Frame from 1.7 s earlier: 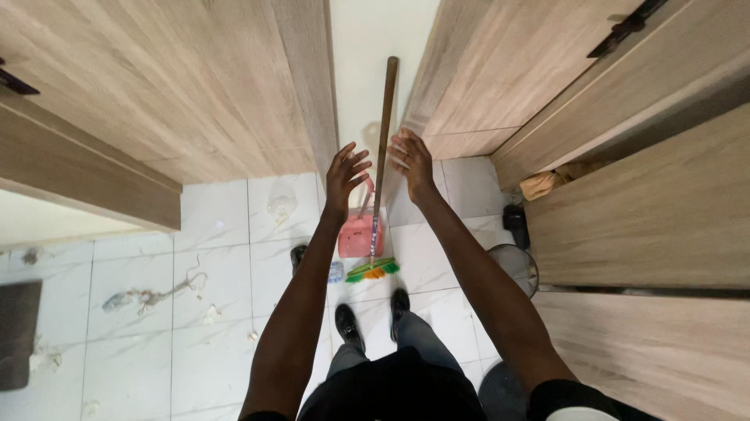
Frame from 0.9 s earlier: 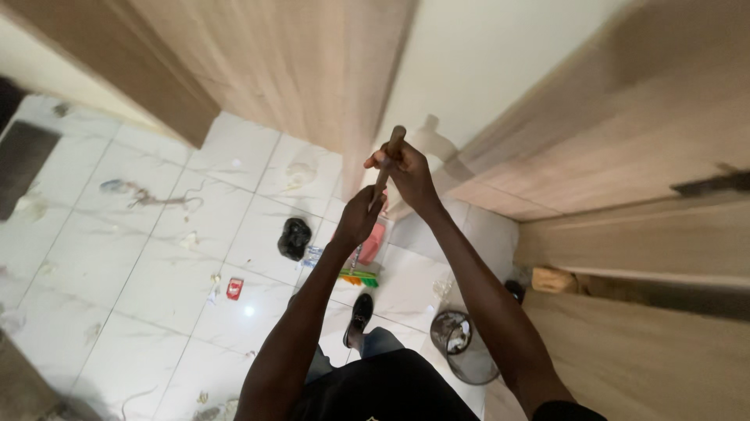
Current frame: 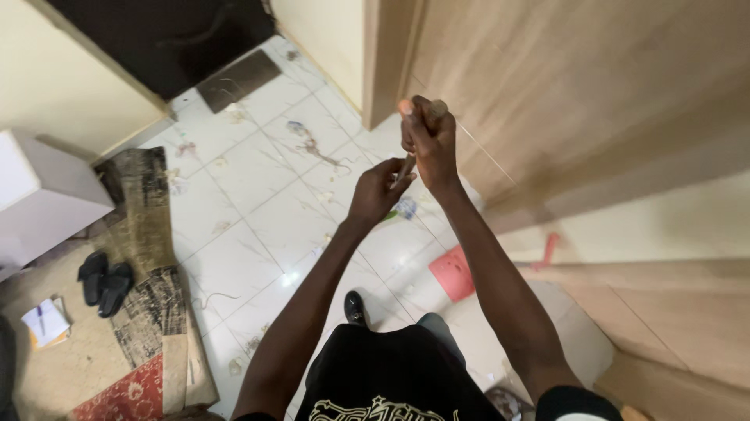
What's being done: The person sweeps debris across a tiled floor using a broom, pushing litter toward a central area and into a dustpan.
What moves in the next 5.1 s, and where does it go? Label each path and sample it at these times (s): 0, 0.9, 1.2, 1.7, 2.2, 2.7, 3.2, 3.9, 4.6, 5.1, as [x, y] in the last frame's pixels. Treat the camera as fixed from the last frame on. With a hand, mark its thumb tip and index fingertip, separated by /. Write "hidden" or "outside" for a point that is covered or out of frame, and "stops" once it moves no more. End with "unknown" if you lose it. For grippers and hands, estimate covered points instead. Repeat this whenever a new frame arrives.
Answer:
green broom with wooden handle: [402, 173] [252, 101] [250, 75] [212, 25] [198, 9] [200, 1] outside outside outside outside
left hand: [414, 177]/[406, 166] [275, 107]/[269, 102] [274, 70]/[269, 77] [236, 40]/[236, 39] [222, 32]/[222, 31] [217, 18]/[220, 23] outside [315, 15]/[314, 16] [330, 20]/[331, 24] [331, 13]/[331, 18]
right hand: [405, 105]/[419, 131] [238, 65]/[253, 83] [237, 53]/[245, 65] [189, 19]/[214, 38] [175, 17]/[194, 34] [170, 12]/[195, 22] outside outside outside/[318, 9] outside/[320, 6]

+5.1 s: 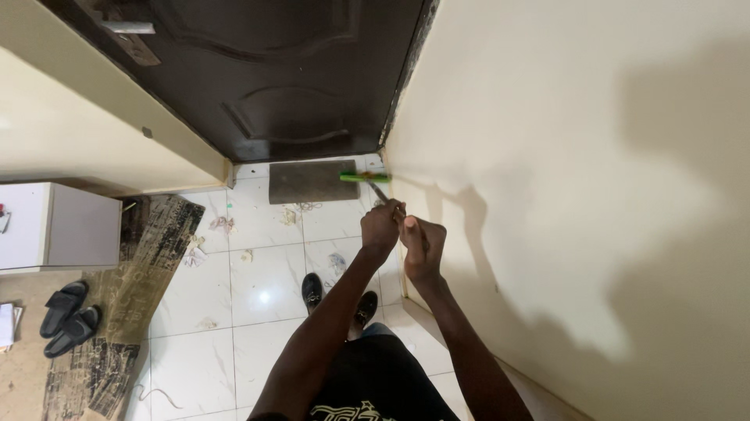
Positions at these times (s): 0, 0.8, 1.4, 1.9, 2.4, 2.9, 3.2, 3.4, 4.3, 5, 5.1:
green broom with wooden handle: [386, 202] [371, 199] [361, 211] [353, 209] [373, 228] [381, 248] [382, 232] [393, 243] [352, 263] [344, 252] [337, 253]
left hand: [403, 208]/[400, 209] [384, 209]/[384, 211] [381, 220]/[374, 221] [361, 217]/[360, 218] [389, 246]/[384, 246] [400, 263]/[395, 262] [395, 244]/[393, 242] [412, 256]/[406, 251] [366, 279]/[364, 274] [352, 272]/[349, 266] [346, 268]/[343, 268]
right hand: [413, 218]/[412, 244] [381, 217]/[391, 240] [376, 217]/[384, 245] [344, 247]/[355, 264] [384, 255]/[392, 282] [424, 273]/[425, 301] [411, 252]/[412, 278] [440, 258]/[435, 288] [348, 298]/[356, 321] [342, 296]/[352, 317] [333, 288]/[344, 310]

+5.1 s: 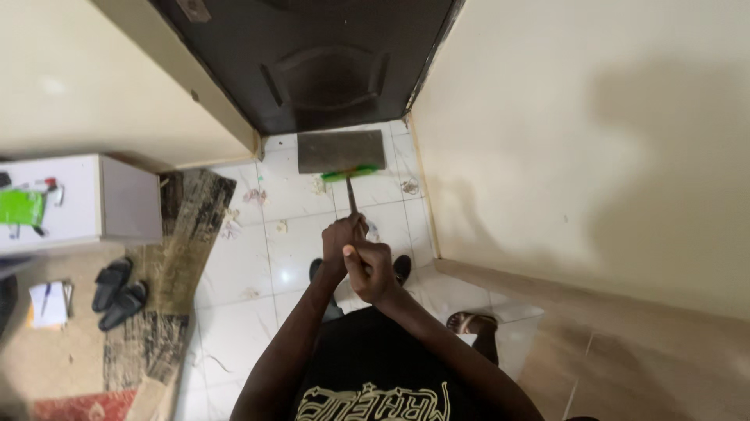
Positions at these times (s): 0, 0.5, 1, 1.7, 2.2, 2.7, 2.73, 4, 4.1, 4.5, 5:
green broom with wooden handle: [354, 210] [344, 196] [348, 196] [348, 192] [354, 191] [371, 185] [371, 184] [381, 192] [384, 190] [368, 182] [307, 152]
left hand: [364, 226]/[361, 226] [350, 209]/[349, 215] [361, 219]/[358, 211] [361, 213]/[360, 207] [367, 206]/[367, 206] [382, 201]/[382, 204] [384, 203]/[384, 205] [390, 217]/[390, 208] [393, 213]/[394, 207] [382, 205]/[381, 205] [327, 176]/[322, 172]
right hand: [347, 245]/[358, 267] [325, 241]/[343, 261] [346, 233]/[351, 254] [362, 222]/[375, 240] [372, 214]/[386, 234] [396, 206]/[403, 232] [396, 208]/[402, 233] [387, 215]/[394, 236] [389, 212]/[401, 234] [375, 198]/[385, 223] [300, 181]/[314, 205]

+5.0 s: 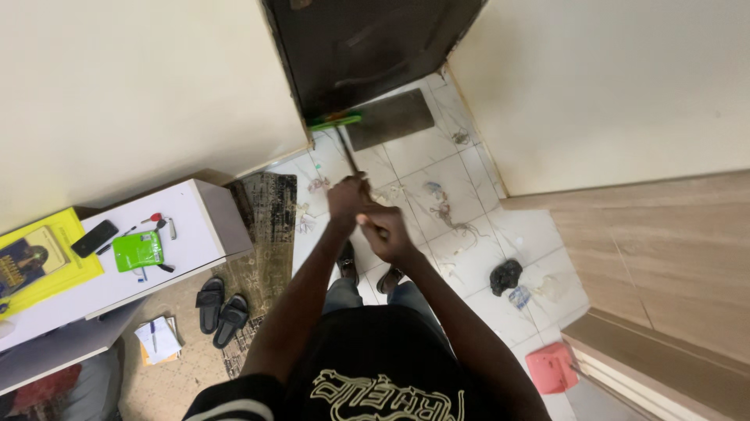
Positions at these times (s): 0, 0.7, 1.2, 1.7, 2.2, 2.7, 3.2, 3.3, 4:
green broom with wooden handle: [354, 171] [344, 176] [358, 186] [351, 194] [332, 209] [338, 197] [354, 197] [356, 188] [337, 197]
crumpled pinkish paper scraps: [319, 185] [319, 185] [319, 185] [319, 185] [297, 205] [286, 183] stops
left hand: [371, 185]/[365, 180] [359, 192]/[354, 196] [373, 202]/[371, 199] [367, 212]/[365, 208] [350, 228]/[349, 226] [355, 215]/[355, 215] [368, 207]/[366, 207] [369, 203]/[369, 199] [353, 209]/[349, 209]
right hand: [357, 214]/[372, 234] [345, 215]/[364, 229] [369, 234]/[385, 251] [361, 241]/[377, 255] [357, 262]/[374, 277] [362, 247]/[372, 260] [375, 232]/[368, 221] [383, 234]/[388, 246] [359, 247]/[376, 259]

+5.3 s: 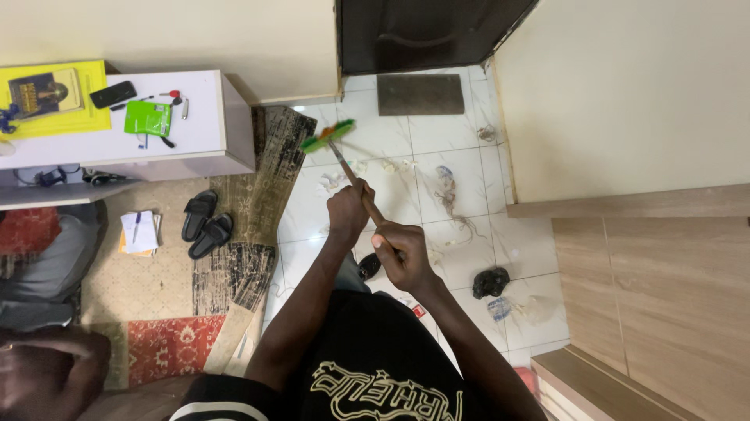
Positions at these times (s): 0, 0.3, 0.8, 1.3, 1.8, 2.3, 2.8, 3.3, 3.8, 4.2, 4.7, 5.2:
green broom with wooden handle: [352, 178] [343, 179] [419, 195] [441, 201] [424, 248] [397, 200] [400, 216] [373, 212] [318, 191] [301, 193] [279, 184] [255, 191]
crumpled pinkish paper scraps: [332, 181] [366, 183] [366, 183] [366, 183] [366, 183] [366, 183] [367, 198] [350, 193] [333, 172] stops
left hand: [368, 189]/[363, 189] [358, 192]/[355, 192] [437, 214]/[429, 213] [453, 224]/[449, 222] [436, 263]/[433, 257] [410, 210]/[405, 210] [409, 230]/[404, 229] [382, 226]/[382, 218] [337, 208]/[338, 204] [326, 213]/[327, 211] [307, 203]/[307, 203] [294, 204]/[292, 208]
right hand: [375, 237]/[392, 255] [350, 226]/[369, 244] [481, 270]/[484, 299] [517, 295]/[517, 326] [475, 288]/[481, 320] [428, 234]/[430, 259] [433, 298]/[445, 318] [378, 257]/[393, 280] [314, 251]/[338, 271] [278, 246]/[306, 265] [278, 213]/[285, 237] [276, 216]/[294, 248]

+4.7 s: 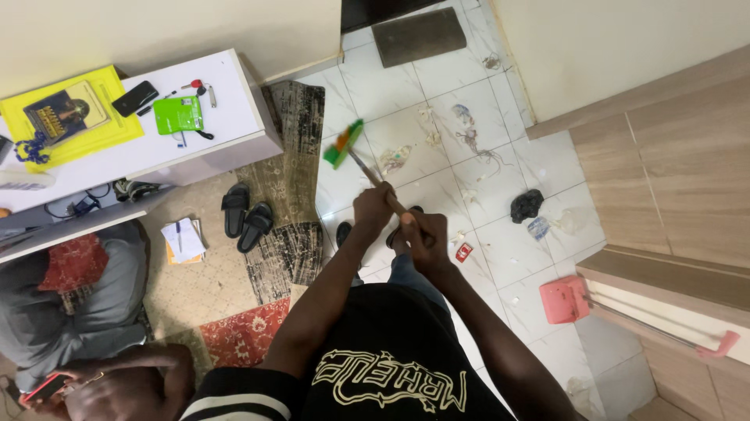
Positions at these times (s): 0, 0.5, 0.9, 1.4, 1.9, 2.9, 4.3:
green broom with wooden handle: [376, 182] [361, 194] [371, 192] [369, 190] [342, 202] [358, 194] [370, 169]
left hand: [393, 195]/[391, 195] [382, 198]/[379, 202] [389, 203]/[385, 203] [383, 198]/[381, 198] [362, 212]/[355, 210] [379, 200]/[375, 198] [387, 179]/[383, 179]
right hand: [406, 216]/[410, 236] [424, 223]/[433, 248] [430, 221]/[439, 253] [411, 223]/[417, 250] [392, 227]/[401, 254] [401, 215]/[412, 242] [418, 193]/[425, 224]

